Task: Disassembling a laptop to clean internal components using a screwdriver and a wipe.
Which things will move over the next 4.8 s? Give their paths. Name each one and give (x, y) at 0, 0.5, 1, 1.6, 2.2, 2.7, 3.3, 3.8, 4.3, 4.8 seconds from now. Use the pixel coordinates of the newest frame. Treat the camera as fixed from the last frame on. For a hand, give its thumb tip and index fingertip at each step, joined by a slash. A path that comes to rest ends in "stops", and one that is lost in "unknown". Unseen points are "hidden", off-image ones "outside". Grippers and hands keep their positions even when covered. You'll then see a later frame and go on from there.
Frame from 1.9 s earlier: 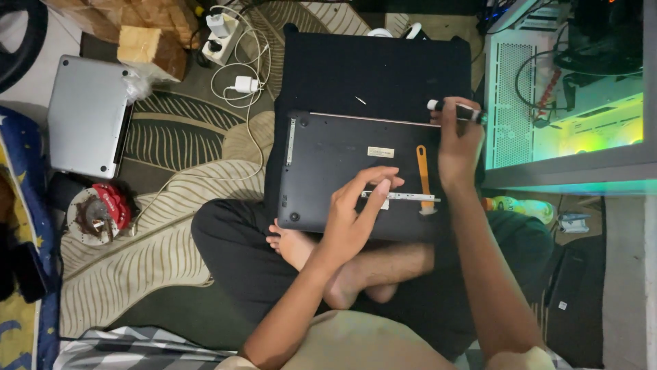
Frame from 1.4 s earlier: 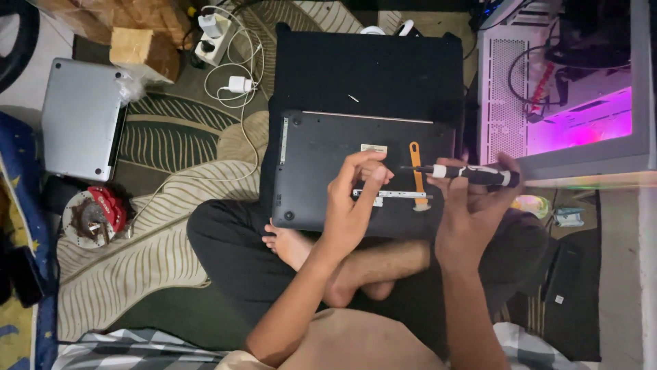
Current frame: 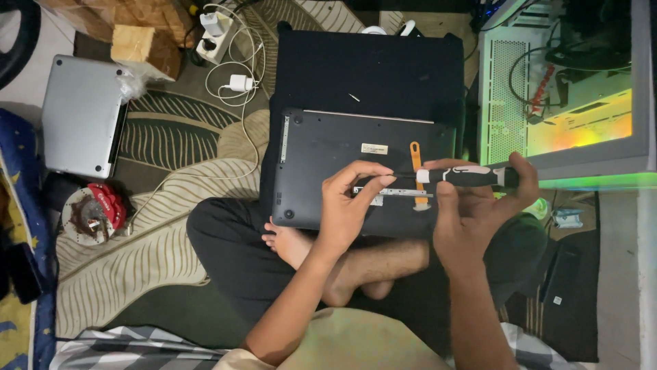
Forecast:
black and white screwdriver: (459, 177) (459, 190) (451, 188) (429, 186) (423, 183) (424, 179) (420, 182) (421, 184) (421, 186) (425, 190)
left hand: (389, 181)/(389, 175) (385, 180)/(392, 169) (388, 184)/(393, 171) (398, 200)/(400, 184) (399, 193)/(399, 185) (391, 189)/(396, 183) (396, 194)/(399, 181) (393, 197)/(396, 185) stops
right hand: (442, 190)/(509, 155) (443, 200)/(436, 185) (435, 199)/(463, 172) (415, 199)/(446, 162) (400, 200)/(419, 170) (428, 195)/(448, 162) (405, 195)/(427, 159) (402, 197)/(419, 171) (406, 199)/(422, 181) (419, 199)/(446, 179)

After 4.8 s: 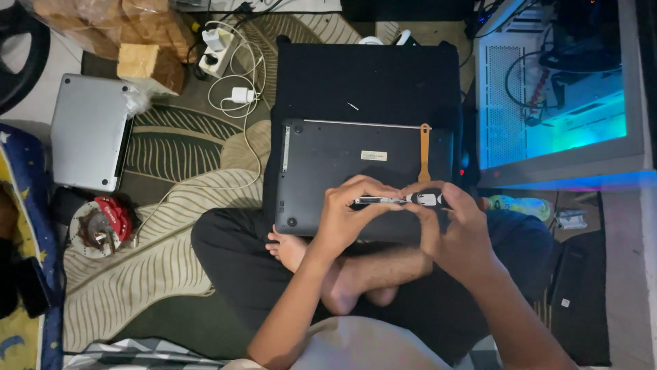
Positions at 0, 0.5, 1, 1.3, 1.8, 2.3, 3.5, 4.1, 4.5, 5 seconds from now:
black and white screwdriver: (425, 198) (425, 201) (504, 202) (478, 240) (413, 115) (398, 104) stops
silver optical drive: (386, 200) (385, 202) (390, 188) (389, 186) (333, 211) (328, 267) (374, 185) (367, 194) (376, 189) (372, 184)
small orange brush: (425, 155) (425, 155) (425, 155) (425, 155) (425, 155) (425, 155) (387, 226) (380, 195) (414, 170) (417, 209)
left hand: (396, 204)/(397, 195) (396, 206)/(395, 195) (389, 198)/(391, 183) (388, 193)/(390, 180) (310, 210)/(318, 195) (295, 263)/(321, 250) (338, 167)/(368, 172) (341, 172)/(374, 172) (330, 170)/(371, 169) (328, 167)/(366, 164)
right hand: (420, 207)/(445, 187) (417, 208)/(442, 196) (479, 206)/(547, 180) (467, 247)/(515, 219) (425, 132)/(420, 108) (420, 123)/(443, 124) (370, 212)/(367, 216) (373, 185)/(362, 189) (416, 164)/(406, 170) (409, 207)/(400, 212)

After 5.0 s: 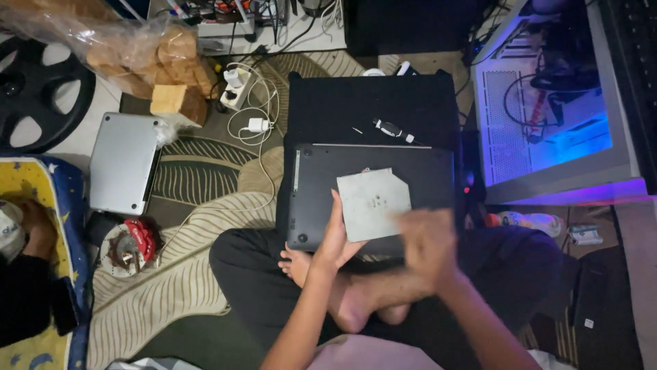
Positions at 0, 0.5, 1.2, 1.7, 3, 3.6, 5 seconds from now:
silver optical drive: (374, 205) (378, 195) (379, 197) (363, 211) (374, 228) (361, 236) (357, 215)
small orange brush: (407, 220) (363, 226) (410, 267) (475, 218) (386, 253) (425, 230) (434, 265)
left hand: (332, 188)/(368, 186) (339, 193)/(368, 193) (355, 199)/(374, 189) (341, 216)/(353, 200) (340, 223)/(384, 211) (311, 213)/(359, 200) (302, 212)/(335, 168)
right hand: (406, 224)/(398, 228) (358, 217)/(360, 232) (395, 261)/(397, 257) (465, 224)/(466, 215) (387, 255)/(384, 253) (414, 221)/(406, 225) (424, 259)/(438, 255)

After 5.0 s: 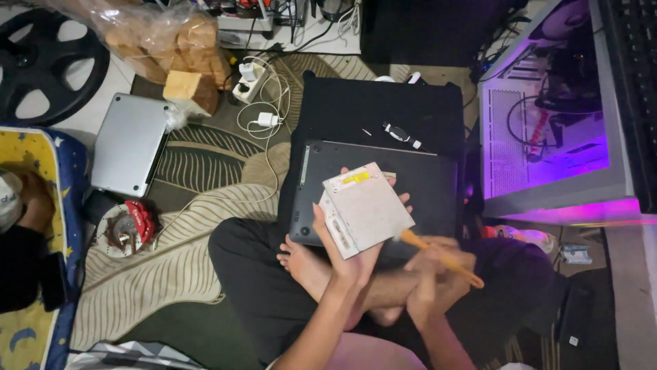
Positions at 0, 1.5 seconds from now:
silver optical drive: (365, 210) (368, 183)
left hand: (314, 204)/(347, 165) (320, 172)/(352, 163)
right hand: (426, 256)/(440, 253) (419, 208)/(413, 194)

